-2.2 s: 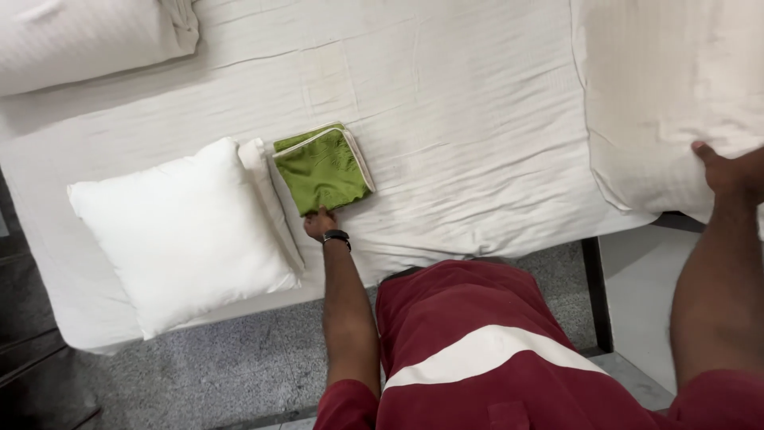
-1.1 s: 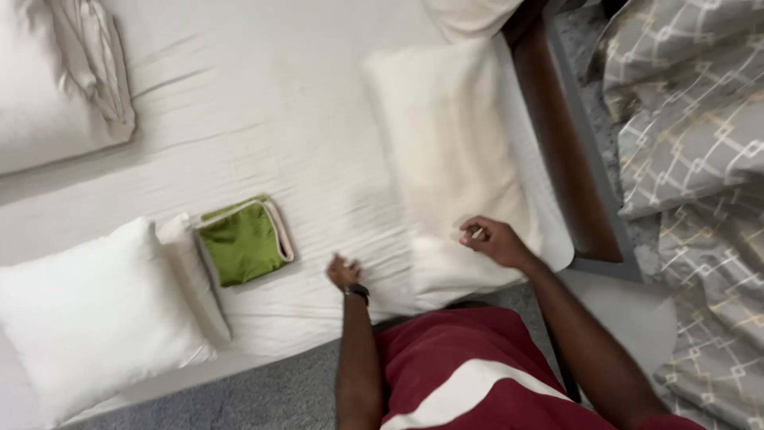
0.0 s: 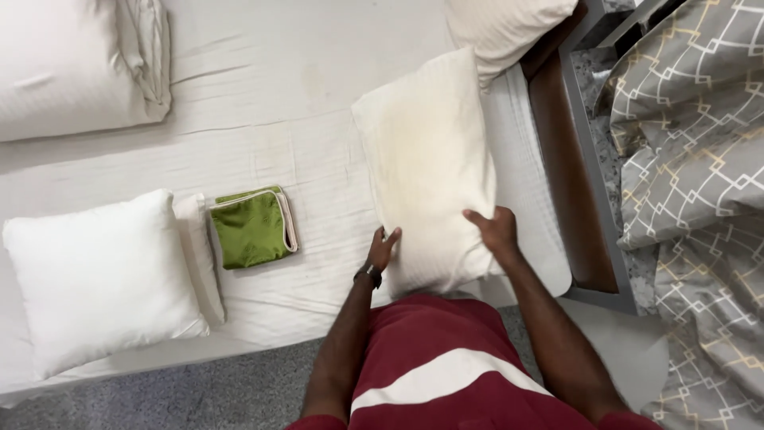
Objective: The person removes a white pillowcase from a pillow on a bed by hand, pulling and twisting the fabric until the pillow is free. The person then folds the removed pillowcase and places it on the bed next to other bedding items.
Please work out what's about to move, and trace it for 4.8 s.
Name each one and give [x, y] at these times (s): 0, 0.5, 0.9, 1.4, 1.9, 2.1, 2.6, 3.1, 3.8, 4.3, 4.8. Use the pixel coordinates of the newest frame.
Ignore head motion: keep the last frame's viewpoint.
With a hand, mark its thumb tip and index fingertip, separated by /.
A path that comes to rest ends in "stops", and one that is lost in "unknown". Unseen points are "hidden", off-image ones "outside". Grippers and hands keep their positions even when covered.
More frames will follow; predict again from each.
white rectangular pillow: [427, 173] [364, 132] [403, 131] [510, 162] [525, 162] [510, 147] [419, 122] [369, 147] [361, 168] [363, 146] [475, 160]
off-white striped pillowcase: [427, 173] [367, 145] [403, 144] [483, 178] [493, 182] [478, 180] [424, 168] [376, 228] [364, 239] [371, 216] [510, 168]
left hand: [400, 231]/[383, 229] [310, 184]/[310, 136] [407, 181]/[370, 145] [444, 220]/[435, 224] [445, 211]/[434, 217] [438, 210]/[426, 219] [413, 155]/[365, 118] [312, 172]/[304, 163] [285, 173]/[282, 165] [276, 146]/[238, 135] [305, 167]/[314, 149]
right hand: [465, 216]/[477, 227] [396, 297]/[407, 296] [413, 286]/[406, 279] [424, 281]/[426, 276] [529, 196]/[552, 188] [517, 177]/[535, 165] [382, 247]/[393, 245] [436, 114]/[443, 105] [423, 186]/[430, 161] [434, 149]/[434, 144] [396, 217]/[394, 216]

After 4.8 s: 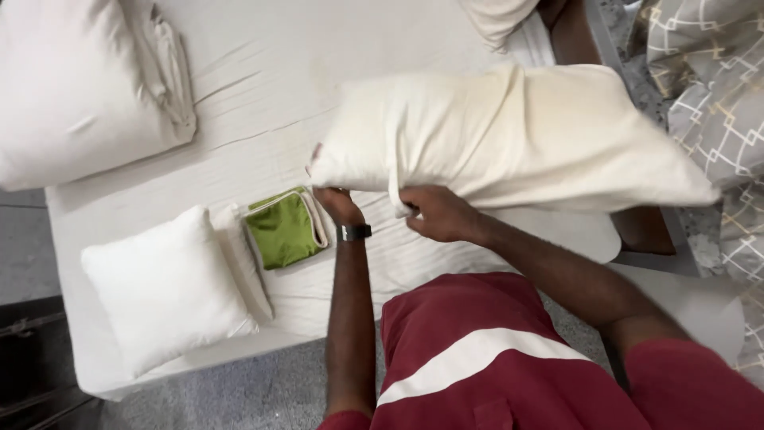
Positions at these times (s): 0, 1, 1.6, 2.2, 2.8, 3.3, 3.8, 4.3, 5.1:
white rectangular pillow: [495, 137] [482, 193] [485, 193] [481, 191] [474, 192] [471, 220] [475, 225] [471, 219] [457, 185]
off-white striped pillowcase: [537, 141] [511, 197] [515, 195] [507, 193] [503, 195] [502, 221] [505, 224] [497, 216] [506, 189]
left hand: [315, 166]/[324, 144] [382, 232]/[380, 245] [368, 208]/[374, 219] [373, 247]/[350, 226] [382, 267]/[371, 255] [361, 230]/[340, 225] [364, 178]/[356, 184] [363, 194]/[364, 193] [386, 177]/[382, 153]
right hand: [415, 206]/[413, 206] [434, 215]/[442, 198] [476, 212]/[484, 210] [558, 189]/[579, 185] [488, 163]/[498, 154] [488, 231]/[496, 238] [481, 238]/[485, 235] [453, 175]/[466, 175] [440, 172]/[446, 164]

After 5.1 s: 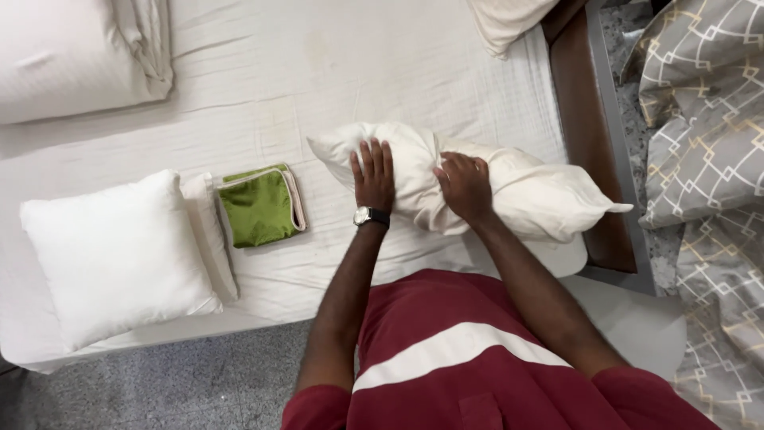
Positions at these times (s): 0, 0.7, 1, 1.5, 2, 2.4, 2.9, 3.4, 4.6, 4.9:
white rectangular pillow: [454, 182] [458, 189] [457, 189] [466, 175] [439, 227] [437, 228] [432, 191] [440, 203] [436, 214] [437, 196]
off-white striped pillowcase: [501, 191] [499, 192] [498, 191] [495, 176] [464, 230] [460, 232] [472, 195] [468, 198] [471, 207] [469, 191]
left hand: [382, 166]/[381, 140] [383, 187]/[388, 166] [377, 194]/[377, 148] [388, 174]/[375, 135] [367, 212]/[347, 203] [363, 217]/[323, 212] [312, 191]/[320, 204] [346, 186]/[340, 195] [379, 267]/[319, 247] [366, 242]/[351, 243]
right hand: [438, 166]/[445, 160] [416, 179]/[422, 174] [426, 181]/[434, 182] [490, 145]/[497, 141] [475, 207]/[479, 196] [517, 199]/[516, 216] [550, 162]/[563, 151] [548, 196]/[552, 169] [470, 259]/[455, 221] [467, 219]/[462, 185]

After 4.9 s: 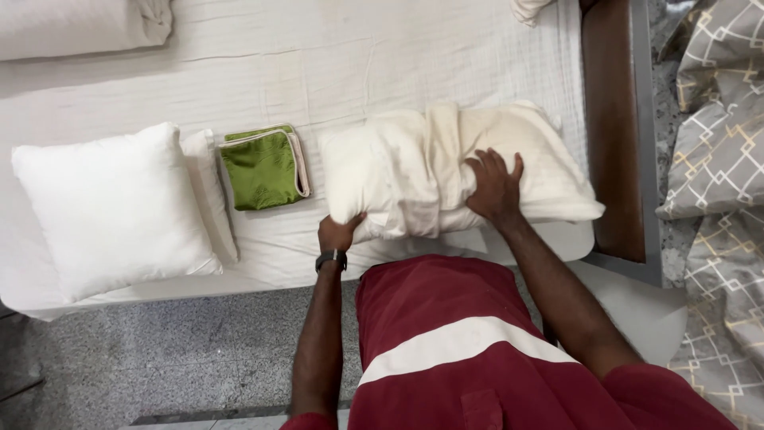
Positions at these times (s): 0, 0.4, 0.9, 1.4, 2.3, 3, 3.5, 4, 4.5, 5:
white rectangular pillow: [442, 171] [459, 154] [453, 134] [455, 131] [454, 130] [450, 115] [452, 116] [454, 115] [454, 112] [449, 119]
off-white striped pillowcase: [475, 167] [490, 145] [490, 126] [493, 119] [502, 119] [492, 103] [491, 103] [490, 104] [494, 100] [498, 105]
left hand: [366, 215]/[350, 215] [348, 168]/[360, 181] [351, 150]/[339, 127] [367, 139]/[362, 137] [352, 134]/[358, 122] [404, 159]/[384, 112] [402, 147]/[384, 118] [397, 147]/[380, 115] [409, 142]/[377, 103] [400, 192]/[374, 163]
right hand: [471, 196]/[468, 161] [483, 152]/[490, 131] [440, 149]/[441, 139] [445, 145]/[445, 136] [538, 127]/[547, 132] [412, 154]/[434, 133] [452, 152]/[459, 155] [401, 220]/[394, 206] [459, 204]/[455, 174] [427, 200]/[427, 189]

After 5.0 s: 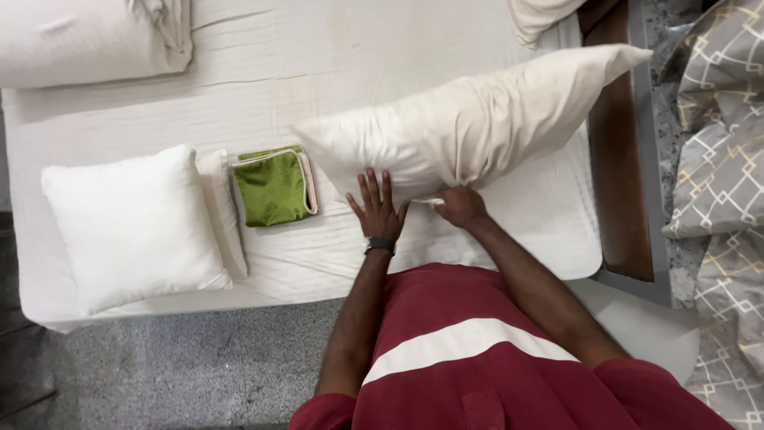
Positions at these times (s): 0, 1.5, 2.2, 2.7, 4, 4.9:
white rectangular pillow: [460, 129] [442, 137] [443, 137] [455, 135] [442, 124] [437, 121]
off-white striped pillowcase: [507, 116] [500, 116] [502, 114] [511, 106] [462, 78] [463, 72]
left hand: [410, 200]/[385, 170] [383, 231]/[376, 239] [393, 218]/[388, 224] [399, 224]/[378, 241] [409, 203]/[391, 200] [412, 221]/[412, 226]
right hand: [437, 208]/[437, 198] [450, 197]/[478, 179] [461, 195]/[471, 207] [507, 162]/[501, 163] [429, 217]/[431, 203] [429, 200]/[440, 167]

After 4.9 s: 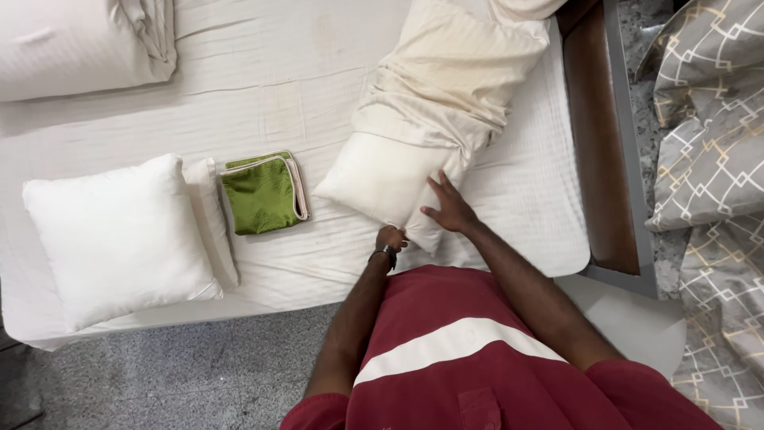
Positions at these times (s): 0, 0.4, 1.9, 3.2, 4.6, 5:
white rectangular pillow: [426, 129] [420, 134] [431, 169] [431, 193] stops
off-white striped pillowcase: [450, 81] [449, 85] [485, 152] [491, 179] [501, 176] [507, 181]
left hand: [404, 229]/[405, 234] [374, 235]/[377, 242] [401, 234]/[363, 199] [439, 224]/[434, 207] [430, 237]/[431, 197] [430, 208]/[393, 163]
right hand: [421, 209]/[431, 175] [444, 172]/[470, 140] [418, 209]/[434, 211] [440, 174]/[455, 169] [467, 165]/[469, 147] [462, 179]/[448, 179]

